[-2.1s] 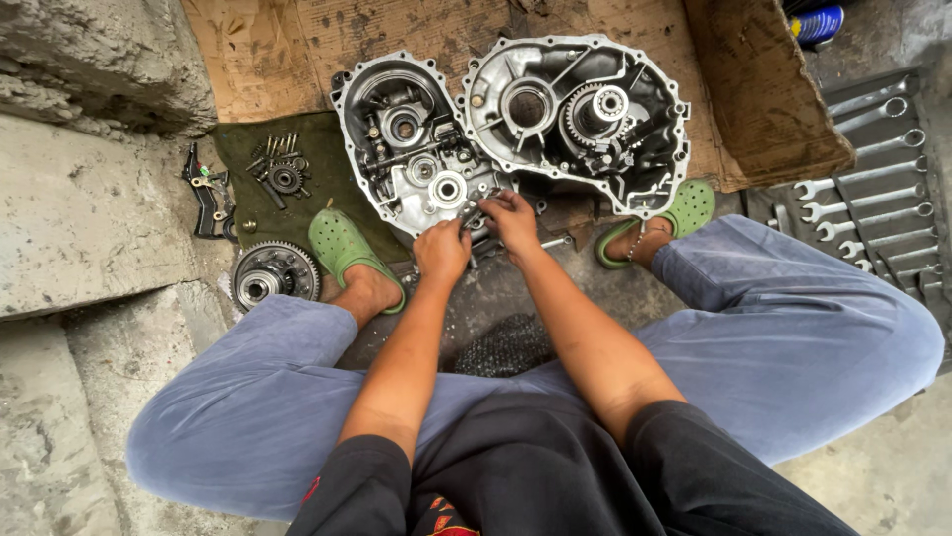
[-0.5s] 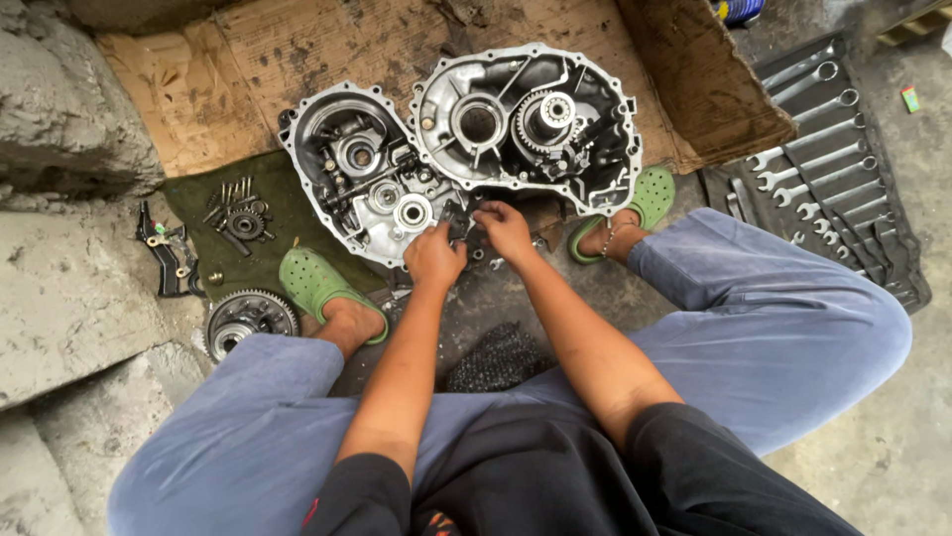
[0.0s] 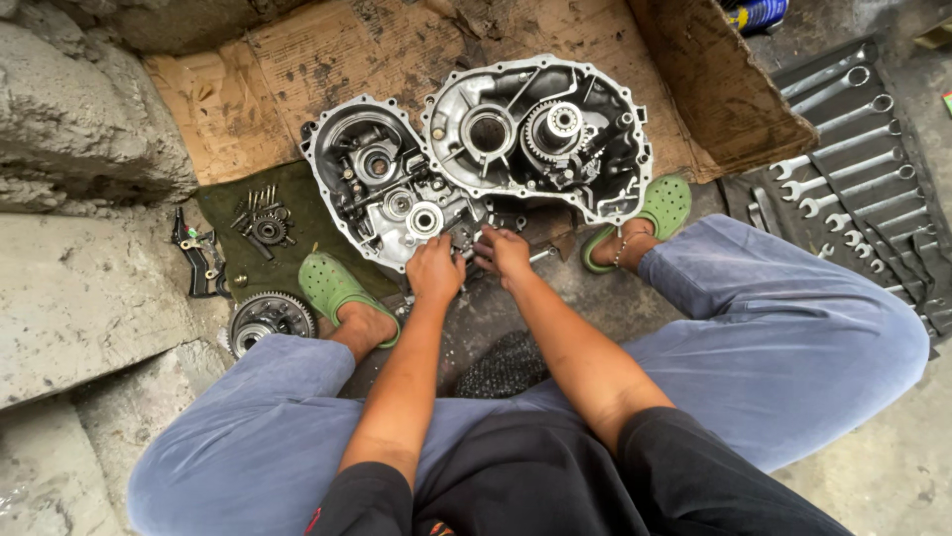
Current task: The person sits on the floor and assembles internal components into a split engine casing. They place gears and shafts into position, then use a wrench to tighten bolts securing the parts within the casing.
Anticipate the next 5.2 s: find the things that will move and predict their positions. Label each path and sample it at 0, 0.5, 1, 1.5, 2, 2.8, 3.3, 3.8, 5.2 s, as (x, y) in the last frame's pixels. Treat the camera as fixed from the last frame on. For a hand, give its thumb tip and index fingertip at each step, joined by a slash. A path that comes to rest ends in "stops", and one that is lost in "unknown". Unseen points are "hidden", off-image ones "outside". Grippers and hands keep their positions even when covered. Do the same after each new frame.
silver casing half with gear shaft: (535, 134) (535, 134) (535, 134) (535, 139) (553, 127) (433, 47) (405, 54) (408, 49) (410, 82)
small metal spring: (467, 249) (449, 246) hidden hidden hidden hidden hidden hidden (379, 248)
left hand: (461, 251)/(448, 232) (457, 236)/(449, 237) (393, 124)/(396, 144) (437, 103)/(437, 151) (476, 82)/(487, 96) (355, 89)/(358, 81) (333, 97)/(343, 76) (334, 94)/(347, 110) (376, 246)/(394, 190)
right hand: (478, 220)/(477, 223) (505, 212)/(496, 213) (613, 236)/(610, 247) (623, 100)/(641, 128) (630, 121)/(648, 143) outside/(532, 13) outside outside (389, 254)/(372, 231)

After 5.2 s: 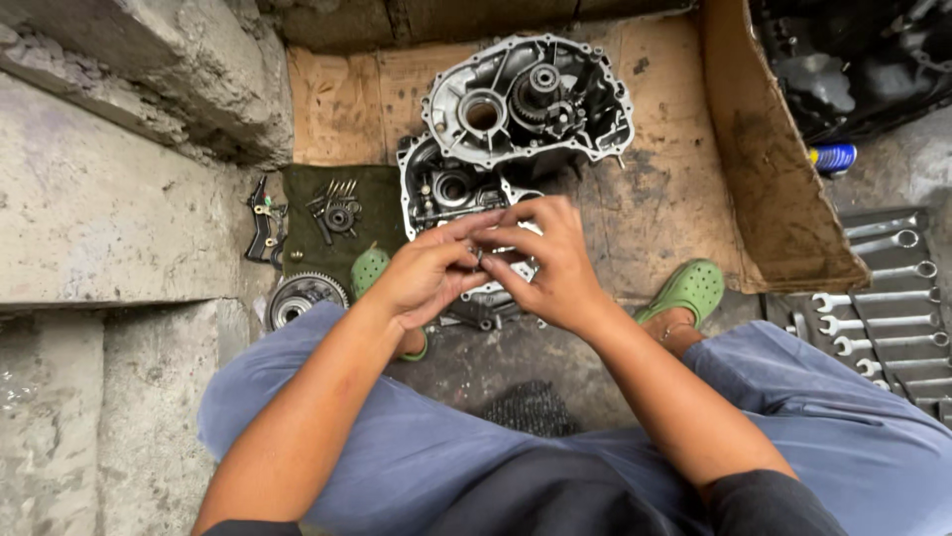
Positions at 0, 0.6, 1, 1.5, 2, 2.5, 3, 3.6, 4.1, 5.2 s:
small metal spring: (479, 256) (555, 235) (558, 260) (545, 254) (528, 260) (529, 257) (527, 255) (531, 255) (531, 255) (521, 256)
left hand: (473, 254)/(501, 211) (490, 262)/(488, 261) (517, 266)/(504, 260) (512, 262)/(508, 265) (504, 274)/(488, 288) (505, 281)/(488, 265) (506, 274)/(497, 258) (510, 271)/(499, 256) stops
right hand: (490, 263)/(487, 238) (558, 212)/(558, 216) (559, 239)/(559, 242) (543, 238)/(543, 235) (525, 241)/(526, 242) (532, 232)/(531, 233) (533, 229)/(533, 233) (537, 232)/(536, 234) (533, 233)/(534, 236) (522, 248)/(523, 243)

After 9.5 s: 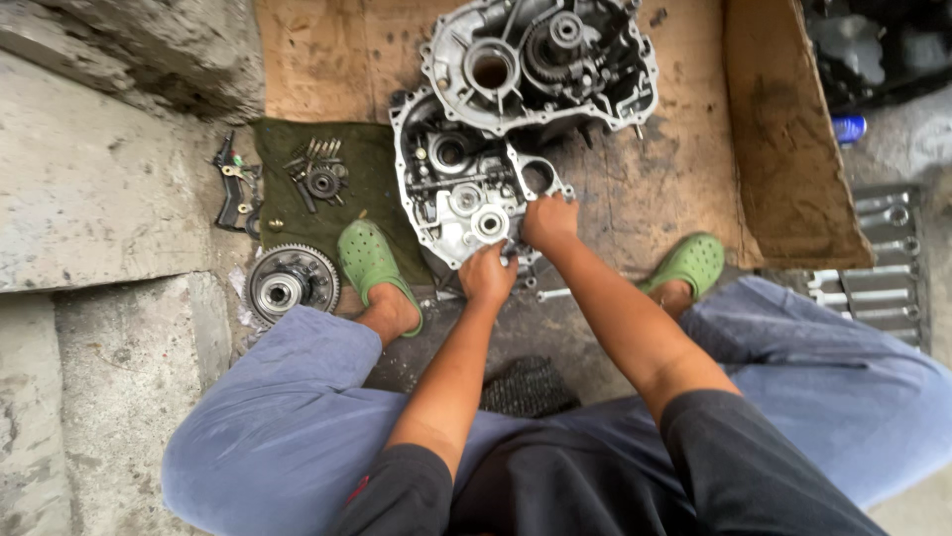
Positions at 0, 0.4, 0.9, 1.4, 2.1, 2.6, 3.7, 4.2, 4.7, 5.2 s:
small metal spring: hidden hidden hidden hidden hidden hidden (549, 187) (501, 220) (511, 213) (512, 240)
left hand: (515, 254)/(504, 238) (516, 255)/(505, 238) (516, 253)/(504, 239) (516, 255)/(505, 239) (517, 252)/(504, 237) (516, 253)/(504, 239) (517, 243)/(502, 226) (477, 174)/(515, 181) (490, 203)/(498, 196) (508, 257)/(495, 247)
right hand: (525, 224)/(534, 212) (526, 219)/(538, 210) (523, 226)/(535, 213) (523, 234)/(534, 214) (520, 220)/(537, 212) (517, 219)/(536, 213) (545, 182)/(551, 179) (511, 231)/(507, 216) (516, 217)/(517, 207) (514, 242)/(514, 238)

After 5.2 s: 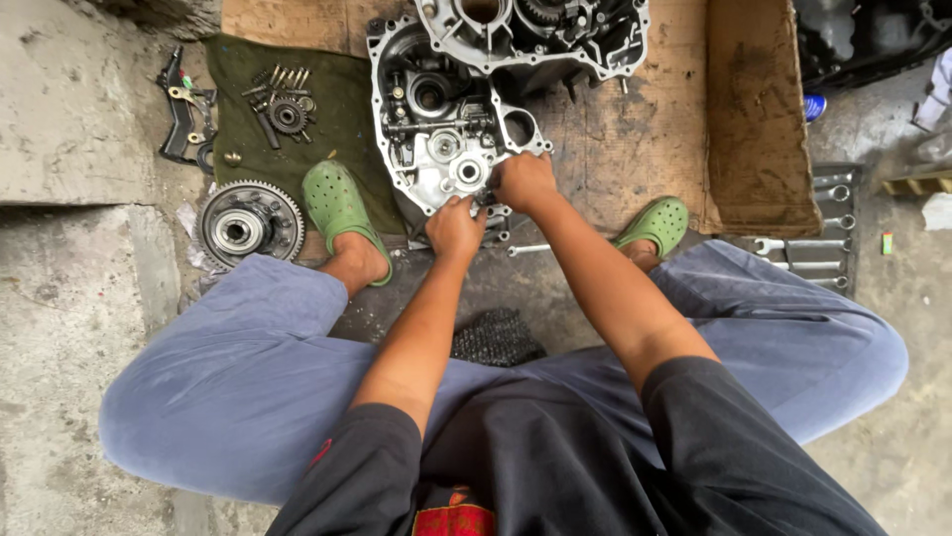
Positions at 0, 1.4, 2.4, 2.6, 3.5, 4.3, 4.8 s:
right hand: (494, 192)/(493, 188) (485, 194)/(482, 189) (482, 190)/(494, 177) (485, 183)/(497, 172) (487, 174)/(490, 156) (482, 181)/(493, 167) (479, 191)/(491, 177)

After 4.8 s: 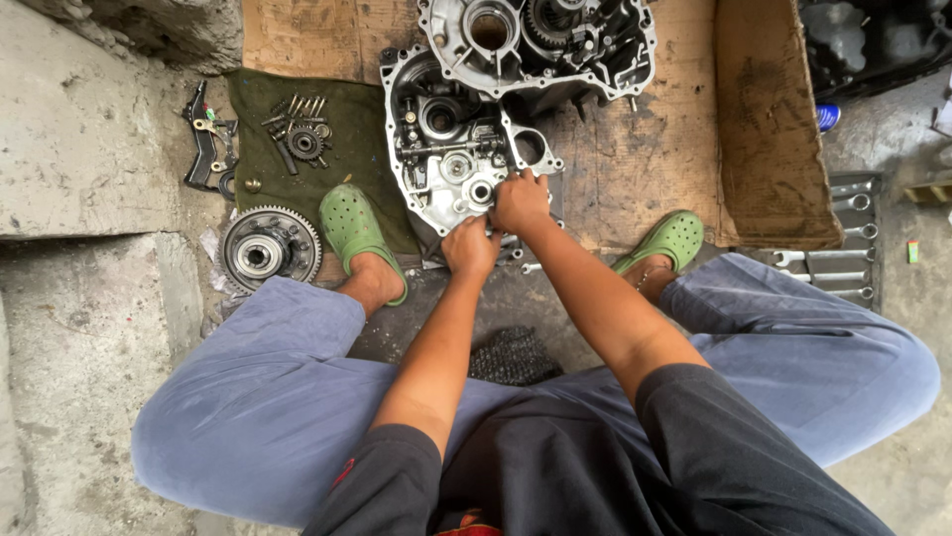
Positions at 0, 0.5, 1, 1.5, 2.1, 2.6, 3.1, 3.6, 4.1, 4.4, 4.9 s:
left hand: (500, 229)/(488, 216) (500, 228)/(487, 218) (491, 221)/(485, 216) (498, 209)/(473, 210) (494, 204)/(480, 196) (497, 207)/(479, 199) (496, 202)/(480, 191) stops
right hand: (491, 211)/(502, 197) (493, 216)/(503, 202) (535, 175)/(542, 175) (543, 177)/(546, 173) (547, 174)/(545, 169) (543, 176)/(540, 174) stops

